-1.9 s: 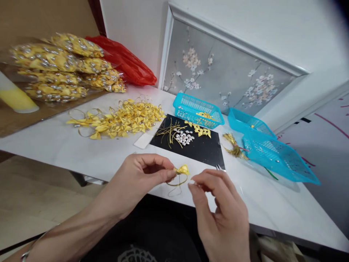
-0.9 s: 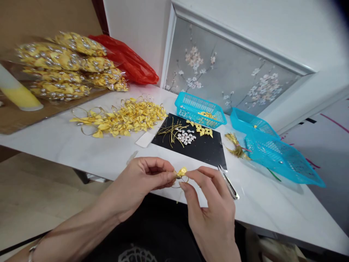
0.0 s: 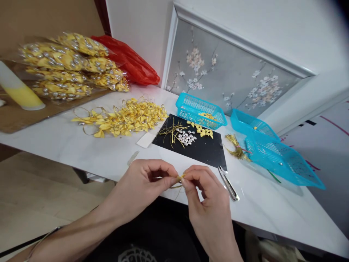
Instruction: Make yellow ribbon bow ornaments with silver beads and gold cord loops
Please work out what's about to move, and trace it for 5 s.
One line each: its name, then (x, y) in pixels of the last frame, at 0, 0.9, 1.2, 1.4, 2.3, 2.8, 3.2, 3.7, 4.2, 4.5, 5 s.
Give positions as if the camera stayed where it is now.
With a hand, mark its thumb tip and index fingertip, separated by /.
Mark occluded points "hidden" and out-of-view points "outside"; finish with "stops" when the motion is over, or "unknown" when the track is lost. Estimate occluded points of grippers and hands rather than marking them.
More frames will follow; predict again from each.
yellow ribbon bow ornament with silver bead and gold loop: (181, 178) (182, 173) (181, 174) (180, 175) (179, 178) (179, 180) (177, 180) (181, 175) (178, 169) (176, 165) (171, 162)
left hand: (181, 178)/(179, 181) (180, 174)/(174, 173) (179, 177)/(175, 176) (178, 178)/(174, 176) (178, 182)/(173, 178) (179, 183)/(174, 180) (179, 183)/(173, 180) (182, 176)/(176, 178) (174, 171)/(175, 175) (171, 171)/(177, 173) (170, 164)/(166, 166)
right hand: (190, 178)/(183, 184) (192, 181)/(181, 178) (194, 181)/(181, 179) (194, 180)/(182, 180) (197, 182)/(181, 180) (196, 183)/(182, 183) (191, 182)/(177, 182) (198, 182)/(190, 172) (189, 175)/(178, 176) (185, 175)/(180, 182) (171, 174)/(170, 170)

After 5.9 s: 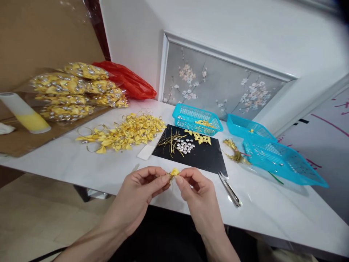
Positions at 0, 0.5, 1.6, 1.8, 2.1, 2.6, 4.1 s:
yellow ribbon bow ornament with silver bead and gold loop: (173, 174) (175, 177) (173, 173) (171, 173) (171, 173) (169, 173) (164, 173)
left hand: (171, 175)/(168, 178) (166, 183)/(165, 175) (172, 174)/(167, 175) (171, 176)/(165, 176) (170, 175)/(164, 178) (167, 178)/(161, 177) (156, 180)/(162, 182)
right hand: (176, 176)/(176, 180) (186, 175)/(181, 178) (179, 184)/(177, 193) (175, 191)/(169, 194) (178, 189)/(176, 178) (182, 189)/(177, 182) (168, 187)/(163, 193)

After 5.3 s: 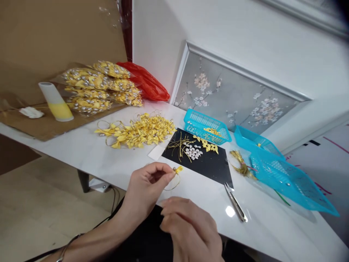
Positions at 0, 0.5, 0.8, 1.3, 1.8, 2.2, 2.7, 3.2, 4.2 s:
yellow ribbon bow ornament with silver bead and gold loop: (177, 172) (180, 173) (180, 175) (188, 190) (186, 191) (189, 192) (192, 188) (190, 187) (190, 184)
left hand: (176, 174)/(173, 175) (172, 177)/(176, 180) (174, 178)/(176, 181) (187, 191)/(185, 193) (188, 196)/(193, 188) (191, 194)/(198, 196) (191, 188)/(191, 186) (188, 188)/(188, 189) (188, 183)/(189, 182)

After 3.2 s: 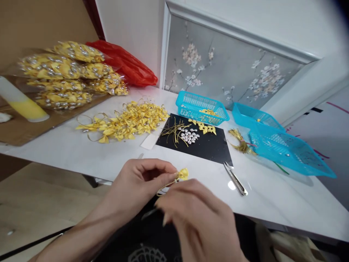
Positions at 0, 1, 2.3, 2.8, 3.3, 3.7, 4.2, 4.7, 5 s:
left hand: (179, 176)/(179, 178) (179, 171)/(180, 170) (182, 170)/(177, 178) (184, 172)/(180, 179) (182, 171)/(175, 181) (182, 173)/(176, 180) (187, 179)/(176, 184) (187, 174)/(180, 183) (187, 172)/(178, 183)
right hand: (170, 198)/(153, 206) (194, 186)/(180, 175) (192, 184)/(181, 179) (196, 181)/(184, 182) (192, 176)/(184, 180) (191, 177)/(183, 180) (193, 177)/(185, 182) (200, 178)/(193, 172) (195, 184)/(186, 188)

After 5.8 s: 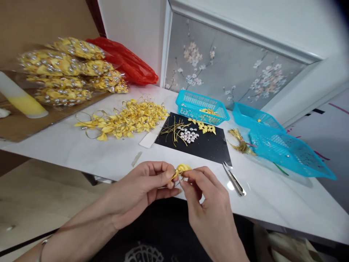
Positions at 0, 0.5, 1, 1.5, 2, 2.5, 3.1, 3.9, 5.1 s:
left hand: (181, 174)/(170, 183) (182, 170)/(174, 182) (181, 170)/(177, 176) (181, 170)/(178, 180) (187, 174)/(179, 182) (184, 168)/(176, 179) (185, 174)/(178, 184) stops
right hand: (187, 181)/(178, 178) (194, 180)/(184, 173) (187, 190)/(178, 181) (188, 178)/(179, 175) (193, 178)/(181, 178) (197, 181)/(184, 178) (193, 181)/(180, 177) (201, 181)/(194, 171) (193, 180)/(183, 182)

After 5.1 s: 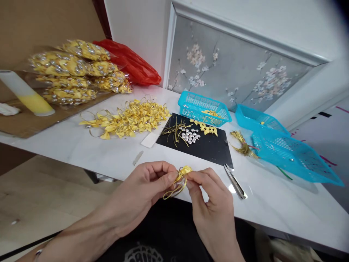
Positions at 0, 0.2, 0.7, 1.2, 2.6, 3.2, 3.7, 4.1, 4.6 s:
yellow ribbon bow ornament with silver bead and gold loop: (184, 173) (183, 173) (183, 172) (185, 173) (185, 174) (177, 167) (176, 160) (184, 165) (183, 164)
left hand: (187, 174)/(179, 183) (187, 174)/(176, 185) (184, 175)/(176, 186) (183, 180)/(176, 189) (186, 174)/(177, 188) (173, 170)/(176, 175) (172, 161)/(172, 166) (177, 165)/(181, 171) (188, 162)/(182, 171)
right hand: (193, 180)/(183, 182) (194, 179)/(184, 179) (196, 182)/(184, 176) (195, 180)/(185, 179) (194, 179)/(188, 180) (181, 182)/(165, 182) unknown

